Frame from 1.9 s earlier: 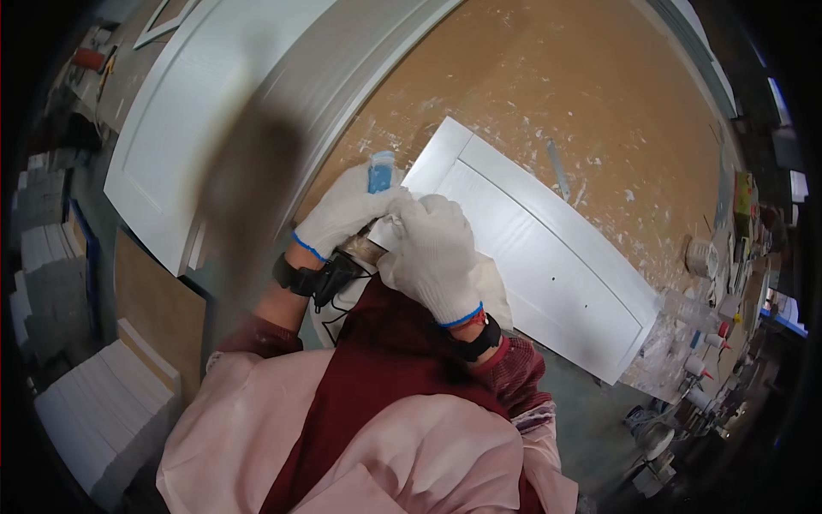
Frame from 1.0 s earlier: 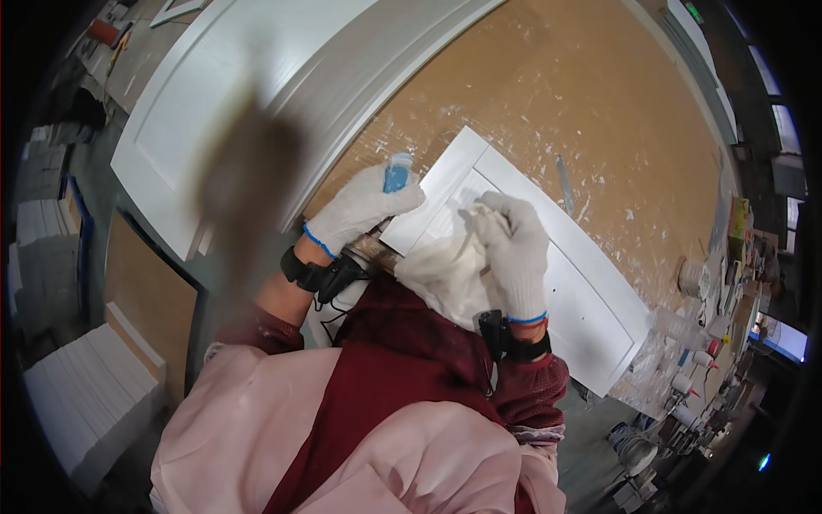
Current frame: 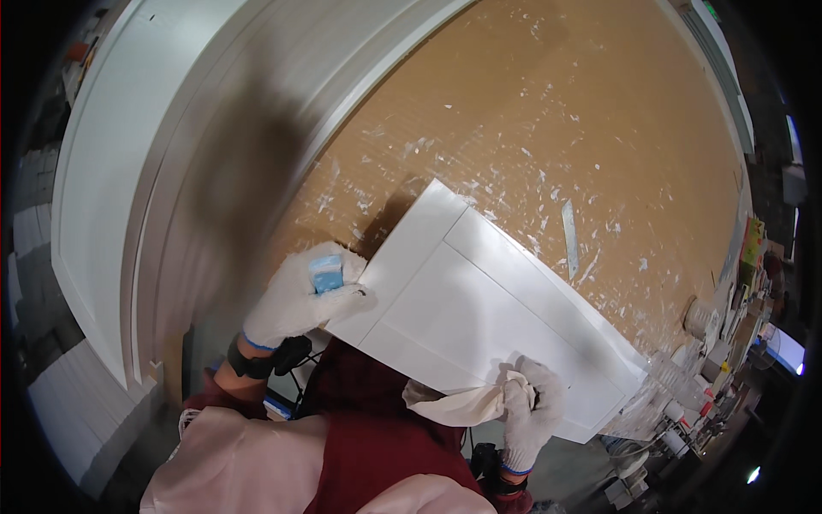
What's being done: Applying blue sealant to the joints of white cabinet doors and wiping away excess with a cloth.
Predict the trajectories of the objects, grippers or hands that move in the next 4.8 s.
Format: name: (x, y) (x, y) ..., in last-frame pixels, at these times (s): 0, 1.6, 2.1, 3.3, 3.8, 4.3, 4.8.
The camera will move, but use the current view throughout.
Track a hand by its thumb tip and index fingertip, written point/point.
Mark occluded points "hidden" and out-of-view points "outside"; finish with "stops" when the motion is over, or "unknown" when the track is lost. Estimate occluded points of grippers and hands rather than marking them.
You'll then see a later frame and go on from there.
blue sealant stick: (327, 272) (344, 263) (371, 340) (495, 257) (481, 250) (480, 249) (504, 255)
white cloth: (462, 403) (572, 213) (643, 197) stops
white cabinet door: (484, 315) (509, 332) (550, 380) (507, 291) (502, 289) (502, 283) (517, 285)
left hand: (360, 299)/(341, 283) (373, 292)/(355, 280) (408, 381)/(388, 355) (479, 382)/(489, 376) (479, 390)/(479, 385) (479, 388)/(478, 384) (479, 386)/(484, 380)
right hand: (509, 387)/(520, 367) (664, 143)/(666, 145) (467, 390)/(495, 352) (493, 272)/(495, 243) (483, 263)/(482, 233) (485, 262)/(479, 233) (503, 266)/(503, 237)

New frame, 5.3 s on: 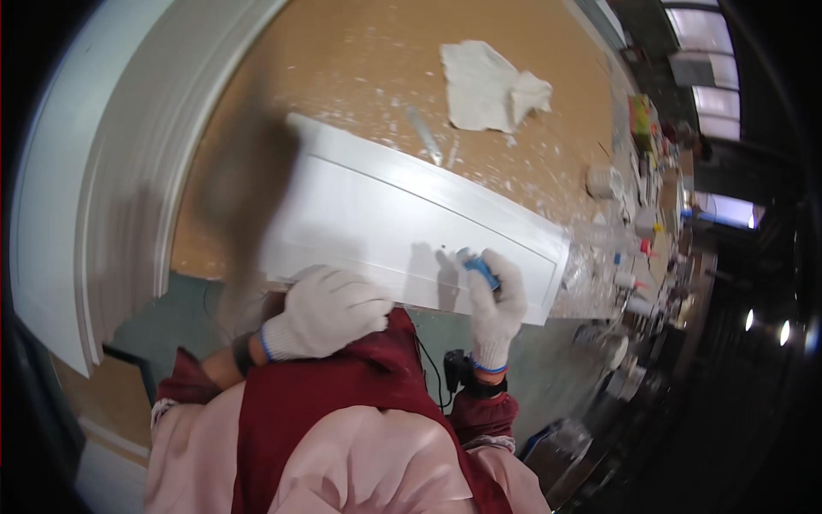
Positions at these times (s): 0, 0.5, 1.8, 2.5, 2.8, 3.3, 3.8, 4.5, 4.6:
blue sealant stick: (479, 267) (471, 324) (361, 168) (367, 166) (355, 165) (385, 169) (317, 99) (322, 111) (323, 117)
white cabinet door: (416, 231) (402, 228) (402, 228) (402, 228) (402, 228) (399, 225) (390, 213) (398, 217) (399, 218)
left hand: (374, 322)/(380, 306) (349, 336)/(351, 319) (340, 295)/(349, 266) (340, 295)/(349, 265) (341, 294)/(349, 264) (351, 300)/(361, 275) (373, 304)/(379, 285) (387, 305)/(393, 291) (391, 309)/(395, 296)
right hand: (468, 276)/(480, 257) (465, 329)/(477, 314) (360, 176)/(363, 154) (364, 176)/(367, 155) (354, 170)/(359, 150) (384, 177)/(391, 156) (312, 100)/(319, 81) (316, 122)/(321, 98) (314, 130)/(318, 105)

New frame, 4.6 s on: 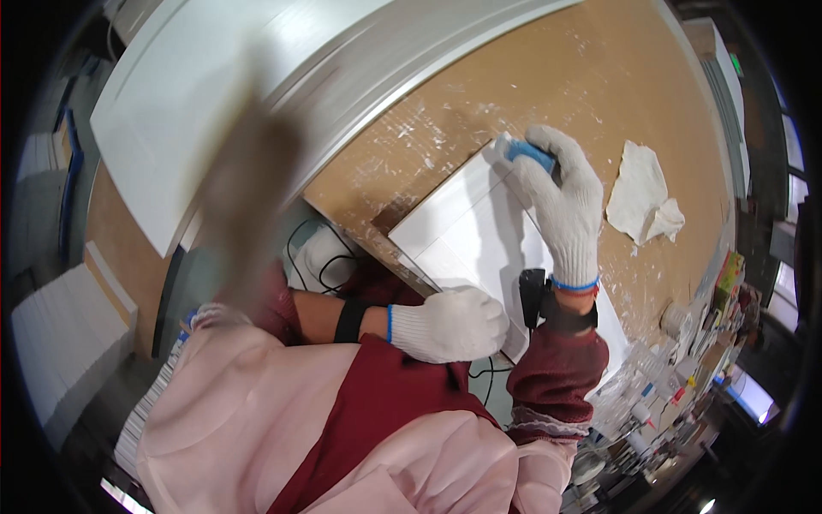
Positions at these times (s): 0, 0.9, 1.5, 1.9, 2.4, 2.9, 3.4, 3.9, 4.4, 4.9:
blue sealant stick: (528, 154) (562, 301) (523, 424) (515, 408) (501, 369) (467, 267) (454, 254) (456, 257) (452, 259) (505, 298)
white cabinet door: (506, 260) (522, 283) (557, 329) (563, 346) (548, 317) (531, 285) (532, 274) (536, 276) (533, 275) (530, 268)
left hand: (478, 340)/(487, 331) (467, 360)/(479, 354) (518, 356)/(534, 354) (519, 354)/(540, 353) (514, 363)/(538, 356) (506, 376)/(528, 369) (516, 386)/(536, 380) (514, 382)/(533, 376) (511, 386)/(529, 379) (507, 390)/(524, 384)
right hand: (518, 162)/(526, 140) (543, 309)/(561, 283) (521, 425)/(531, 419) (511, 409)/(524, 402) (493, 370)/(523, 353) (446, 269)/(483, 241) (431, 255)/(466, 226) (432, 260)/(469, 231) (428, 261)/(463, 232) (480, 300)/(523, 285)

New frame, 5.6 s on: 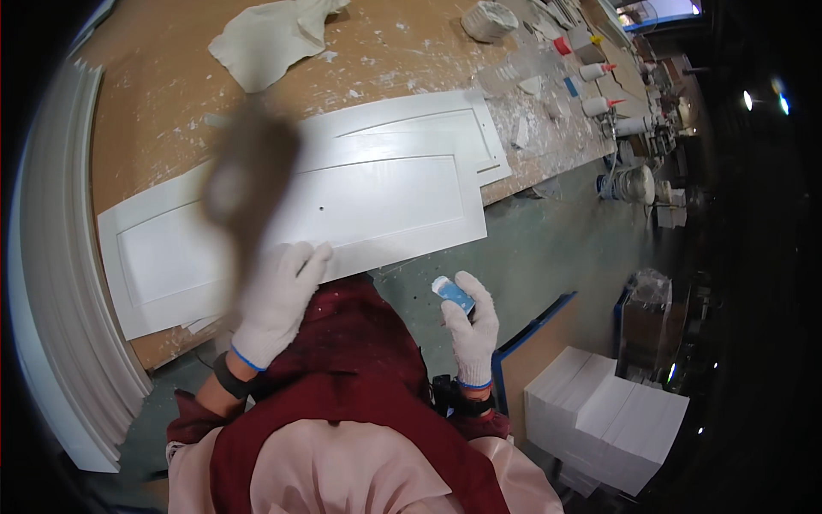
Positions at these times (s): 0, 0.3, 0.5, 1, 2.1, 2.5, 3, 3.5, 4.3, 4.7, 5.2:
blue sealant stick: (452, 294) (469, 287) (470, 267) (478, 240) (477, 259) (491, 242) (483, 142) (464, 125) (454, 159) (447, 159) (445, 158)
left hand: (310, 277)/(327, 251) (270, 272)/(276, 247) (303, 290)/(320, 246) (345, 261)/(371, 229) (347, 271)/(369, 227) (351, 256)/(369, 228) (357, 262)/(372, 228) stops
right hand: (442, 305)/(454, 278) (460, 295)/(474, 272) (460, 275)/(475, 249) (466, 248)/(481, 221) (469, 265)/(482, 242) (486, 249)/(500, 227) (480, 148)/(483, 128) (463, 131)/(464, 109) (444, 168)/(452, 142) (438, 167)/(446, 139) (437, 167)/(442, 138)

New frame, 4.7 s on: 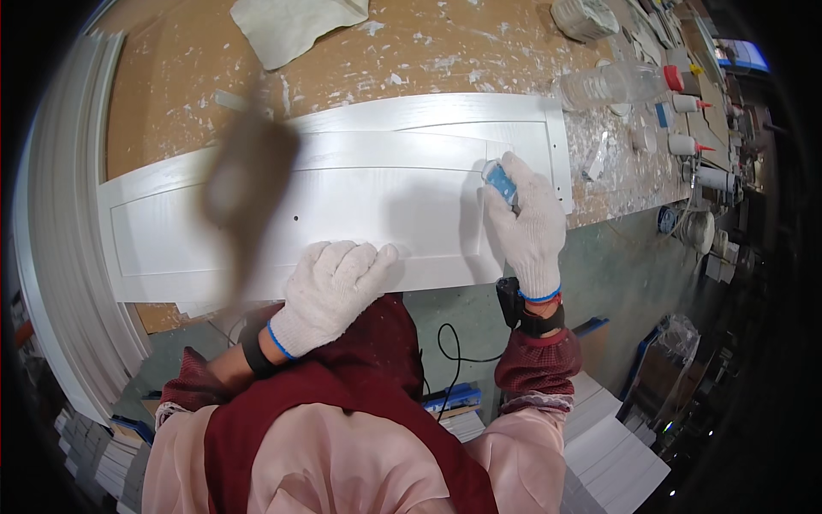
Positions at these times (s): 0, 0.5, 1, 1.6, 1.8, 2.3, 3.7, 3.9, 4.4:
blue sealant stick: (501, 182) (498, 182) (519, 168) (504, 140) (510, 134) (437, 175) (324, 139) (380, 136) (420, 140)
white cloth: (295, 23) (295, 23) (295, 23) (295, 23) (295, 23) (295, 23) (617, 92) (667, 212) (527, 177)
white cabinet door: (308, 217) (308, 217) (307, 216) (308, 216) (308, 216) (296, 216) (297, 221) (309, 217) (327, 214)
left hand: (363, 278)/(390, 252) (365, 281)/(390, 254) (366, 280)/(390, 251) (365, 277)/(390, 253) (369, 274)/(391, 254) (385, 287)/(392, 252) (340, 169)/(319, 147) (386, 162)/(368, 139) (422, 164)/(416, 137)
right hand: (487, 191)/(505, 157) (485, 190)/(500, 155) (508, 176)/(521, 149) (498, 146)/(508, 114) (498, 144)/(508, 115) (429, 199)/(429, 136) (685, 165)/(689, 127) (707, 288)/(721, 266) (538, 191)/(541, 168)

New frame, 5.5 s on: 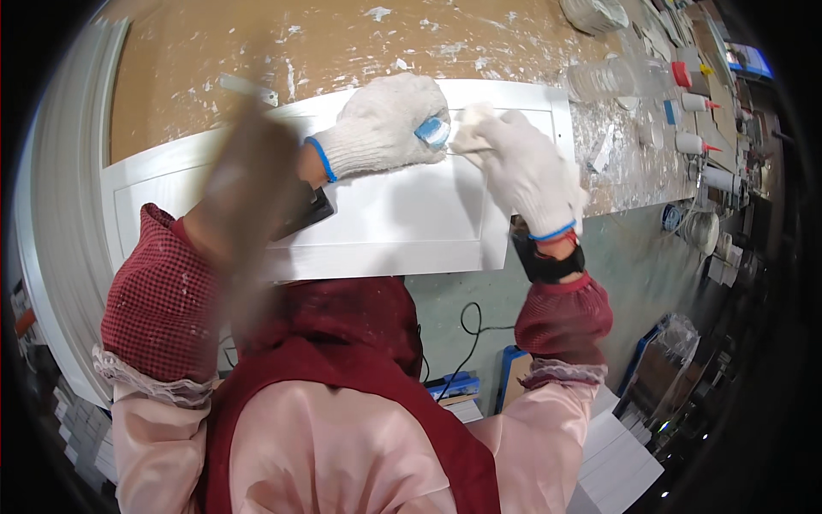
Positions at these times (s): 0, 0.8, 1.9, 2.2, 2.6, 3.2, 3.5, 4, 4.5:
white cloth: (477, 131) (471, 133) (493, 198) (491, 178) (491, 149) (492, 195) (492, 155) (507, 168) (468, 146)
right hand: (483, 143)/(480, 137) (479, 150)/(479, 140) (493, 183)/(500, 171) (488, 171)/(500, 157) (488, 140)/(500, 140) (482, 176)/(498, 179) (491, 141)/(500, 145) (501, 145)/(509, 146) (460, 138)/(472, 141)

